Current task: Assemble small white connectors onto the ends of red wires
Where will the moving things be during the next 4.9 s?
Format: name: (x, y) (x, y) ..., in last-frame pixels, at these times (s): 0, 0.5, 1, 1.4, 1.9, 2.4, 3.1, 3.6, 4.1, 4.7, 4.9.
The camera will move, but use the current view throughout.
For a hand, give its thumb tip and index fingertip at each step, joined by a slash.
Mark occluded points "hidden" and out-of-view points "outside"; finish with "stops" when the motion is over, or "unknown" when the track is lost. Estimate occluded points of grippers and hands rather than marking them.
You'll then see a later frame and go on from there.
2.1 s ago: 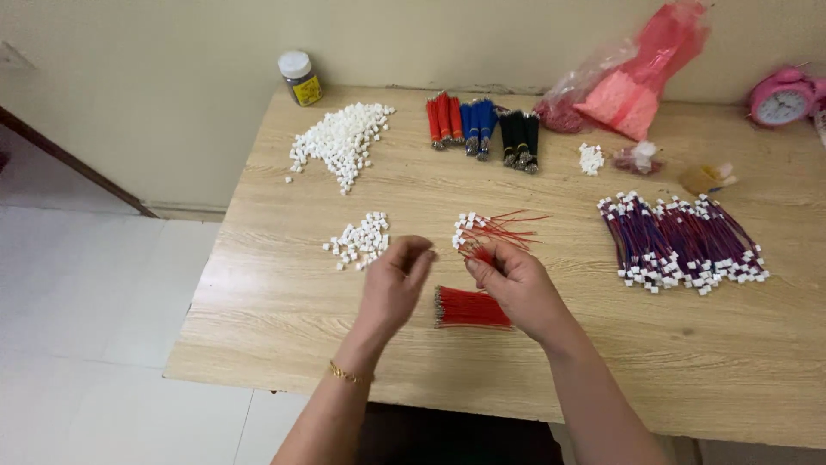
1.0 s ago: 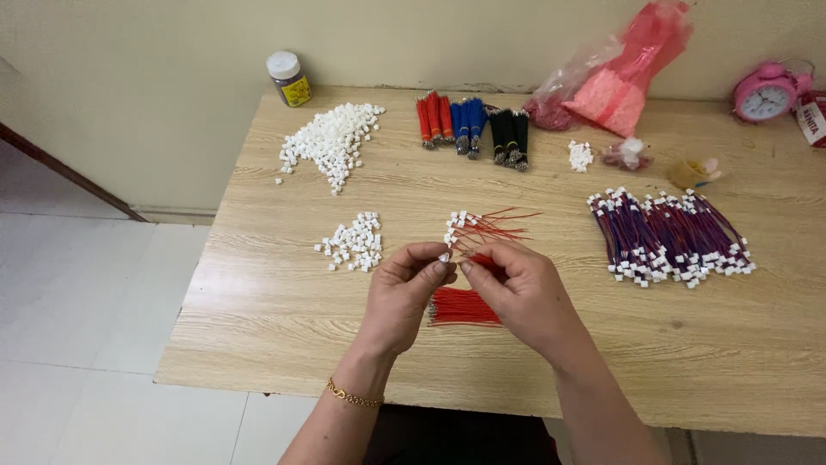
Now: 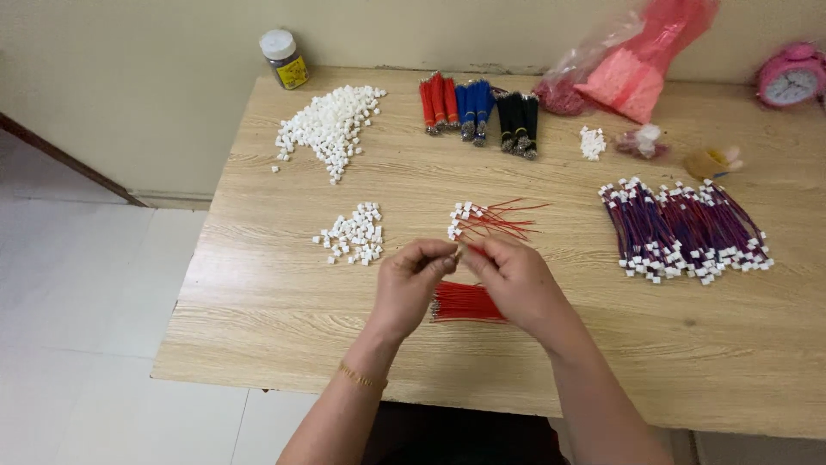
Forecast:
small bunch of red wires: (479, 252) (531, 221) (493, 240) (498, 248) (528, 239) (488, 245) (490, 247) (495, 248) (468, 306) (472, 322) (474, 320)
small white connector: (457, 253) (431, 216) (431, 216) (431, 216) (431, 216) hidden hidden hidden hidden hidden hidden
left hand: (452, 260)/(454, 247) (415, 245)/(415, 230) (380, 251)/(376, 249) (414, 246)/(414, 236) (420, 220)/(421, 212) (426, 218)/(423, 209) (412, 264)/(412, 254) (429, 277)/(434, 268) (449, 310)/(452, 308) (443, 324)/(446, 321) (447, 325)/(449, 324)
right hand: (467, 257)/(466, 259) (523, 225)/(521, 226) (490, 246)/(484, 241) (484, 254)/(485, 252) (515, 242)/(515, 240) (477, 254)/(489, 250) (485, 251)/(487, 244) (489, 254)/(486, 254) (463, 312)/(462, 319) (456, 328)/(455, 324) (456, 326)/(457, 321)

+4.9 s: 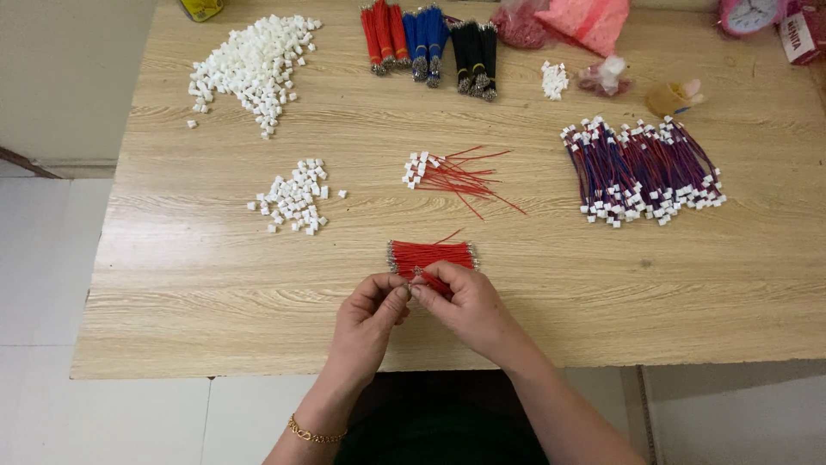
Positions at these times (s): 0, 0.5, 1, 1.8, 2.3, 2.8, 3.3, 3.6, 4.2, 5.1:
small bunch of red wires: (434, 282) (521, 194) (523, 201) (454, 229) (457, 236) (456, 231) (454, 239) (453, 238) (441, 213) (460, 183)
small white connector: hidden hidden hidden (420, 227) (403, 223) (406, 226) (408, 228) (414, 232) (413, 215) (398, 189)
single red wire: (422, 287) (437, 277) stops
single red wire: hidden hidden hidden hidden (425, 230) (425, 233) (425, 234) (429, 235) (426, 216) (431, 190)
left hand: (406, 289)/(407, 287) (402, 289)/(404, 281) (405, 250)/(404, 230) (403, 227)/(414, 219) (390, 229)/(401, 204) (393, 230)/(405, 215) (395, 232)/(405, 215) (401, 236)/(408, 219) (402, 214)/(408, 204) (350, 192)/(354, 184)
right hand: (415, 290)/(416, 284) (508, 198)/(518, 201) (506, 206)/(517, 209) (432, 236)/(422, 226) (429, 237)/(424, 234) (425, 245)/(427, 237) (425, 246)/(427, 246) (430, 241)/(433, 247) (422, 219)/(424, 216) (461, 186)/(454, 185)

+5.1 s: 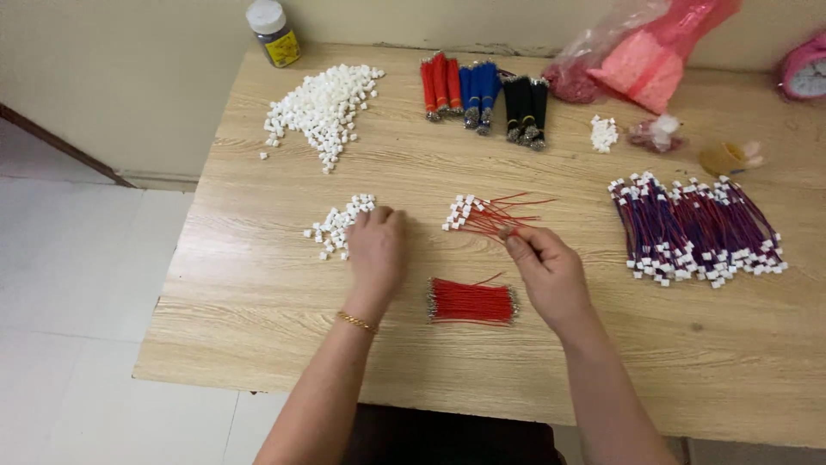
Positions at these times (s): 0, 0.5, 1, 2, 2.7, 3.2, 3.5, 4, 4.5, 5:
small bunch of red wires: (511, 234) (509, 253) (490, 271) (496, 274) (494, 278) (494, 278) (486, 274) (555, 218) (484, 248) (491, 266)
small white connector: hidden hidden (468, 283) (455, 283) (456, 280) (466, 282) (468, 277) (434, 224) (441, 228) (441, 228)
single red wire: hidden hidden hidden (473, 286) (473, 284) (478, 283) (477, 278) (474, 234) (479, 239) (479, 239)
left hand: (401, 230)/(405, 222) (392, 235)/(395, 237) (464, 280)/(464, 264) (451, 278)/(454, 258) (451, 277)/(454, 260) (454, 281)/(456, 265) (461, 274)/(464, 260) (437, 231)/(436, 215) (371, 252)/(370, 243) (376, 250)/(369, 243)
right hand: (512, 237)/(505, 235) (495, 262)/(495, 260) (477, 276)/(473, 277) (477, 282)/(469, 280) (475, 282)/(477, 290) (473, 283)/(482, 290) (476, 278)/(478, 280) (551, 220)/(549, 218) (479, 248)/(477, 253) (487, 264)/(484, 268)

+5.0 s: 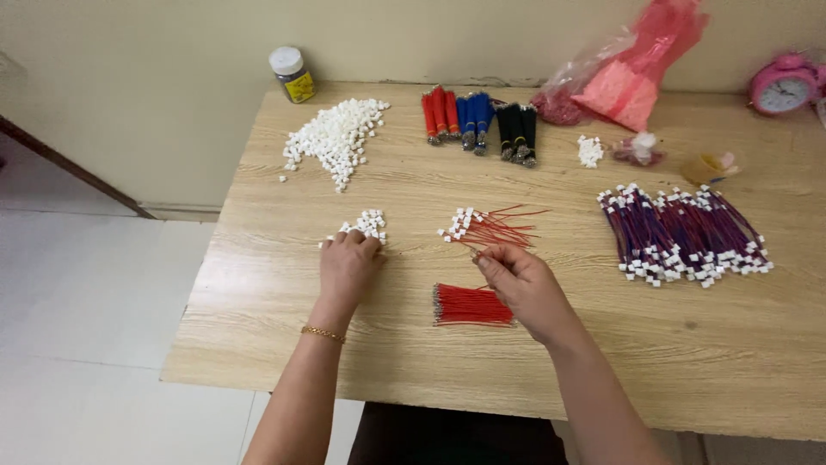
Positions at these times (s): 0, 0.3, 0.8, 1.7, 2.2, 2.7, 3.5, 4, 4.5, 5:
small bunch of red wires: (485, 260) (484, 260) (487, 263) (495, 260) (493, 266) (495, 266) (495, 267) (489, 271) (477, 268) (477, 226)
small white connector: hidden hidden (431, 250) (461, 261) (452, 261) (459, 269) (458, 271) (456, 272) (459, 270) (438, 243)
single red wire: hidden hidden hidden (476, 261) (472, 264) (473, 269) (473, 272) (472, 273) (467, 270) (461, 249)
left hand: (383, 258)/(377, 251) (388, 258)/(384, 252) (429, 260)/(428, 246) (452, 264)/(460, 251) (446, 264)/(457, 248) (459, 274)/(466, 254) (455, 276)/(460, 257) (453, 277)/(459, 261) (454, 272)/(456, 260) (380, 262)/(377, 255)
right hand: (481, 257)/(479, 263) (481, 262)/(477, 265) (477, 270)/(476, 269) (475, 262)/(472, 263) (472, 269)/(471, 271) (475, 270)/(472, 273) (474, 272)/(479, 273) (473, 273)/(479, 274) (466, 269)/(467, 270) (476, 236)/(474, 233)

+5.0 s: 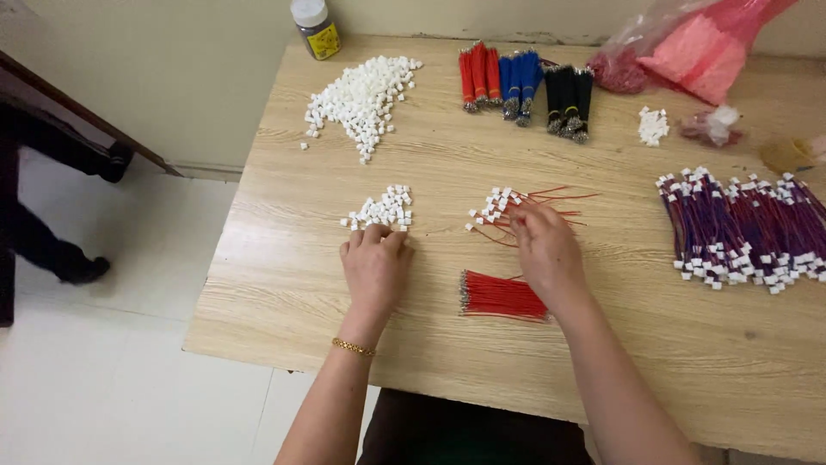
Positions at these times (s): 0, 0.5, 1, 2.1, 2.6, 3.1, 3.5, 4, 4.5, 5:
small bunch of red wires: (519, 216) (515, 250) (518, 268) (534, 266) (532, 268) (521, 273) (518, 269) (550, 211) (526, 244) (540, 247)
small white connector: hidden hidden (501, 262) (490, 260) (491, 262) (495, 268) (491, 268) (485, 219) (480, 220) hidden
single red wire: hidden hidden hidden (513, 271) (510, 272) (508, 272) (505, 271) (519, 228) hidden hidden
left hand: (407, 246)/(404, 238) (476, 253)/(472, 239) (497, 266)/(502, 260) (485, 266)/(490, 249) (485, 269)/(490, 251) (487, 268)/(492, 254) (484, 269)/(489, 256) (480, 225)/(484, 214) (516, 241)/(519, 238) (499, 252)/(502, 242)
right hand: (516, 227)/(515, 223) (509, 257)/(507, 257) (510, 270)/(504, 271) (516, 273)/(514, 273) (518, 276)/(520, 275) (509, 276)/(511, 273) (501, 273)/(511, 277) (550, 218)/(544, 220) (520, 249)/(513, 261) (520, 255)/(519, 250)

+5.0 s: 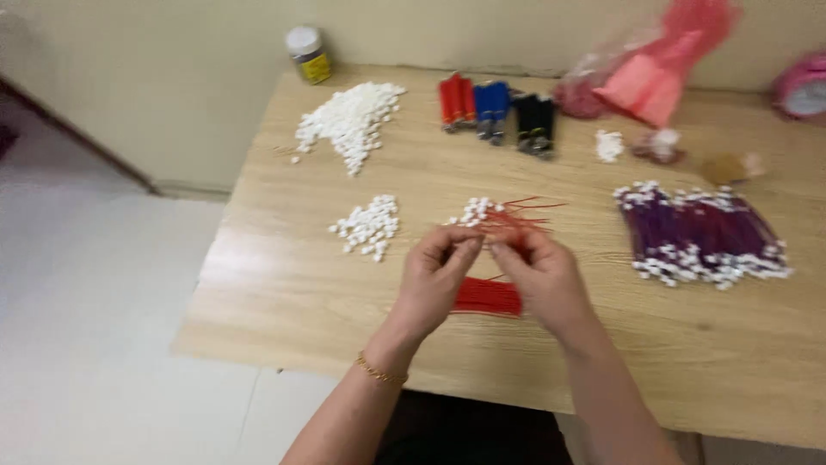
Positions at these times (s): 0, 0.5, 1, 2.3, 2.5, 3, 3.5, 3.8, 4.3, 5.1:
small white connector: hidden hidden (455, 220) (490, 223) (493, 224) (464, 222) (447, 229) (447, 229) (447, 229) hidden
single red wire: hidden hidden (483, 242) (498, 235) (498, 237) (491, 226) (479, 248) (479, 248) hidden hidden
left hand: (472, 242)/(474, 234) (380, 262)/(369, 258) (452, 235)/(447, 215) (469, 235)/(478, 223) (471, 236)/(479, 224) (462, 234)/(464, 227) (391, 250)/(378, 243) (385, 256)/(378, 252) (482, 250)/(479, 242) (468, 236)/(474, 223)
right hand: (490, 245)/(490, 241) (485, 255)/(486, 252) (491, 250)/(493, 247) (496, 242)/(503, 237) (497, 242)/(500, 237) (506, 221)/(505, 228) (515, 232)/(510, 229) (496, 243)/(491, 237) (489, 250)/(484, 249) (494, 247)/(490, 248)

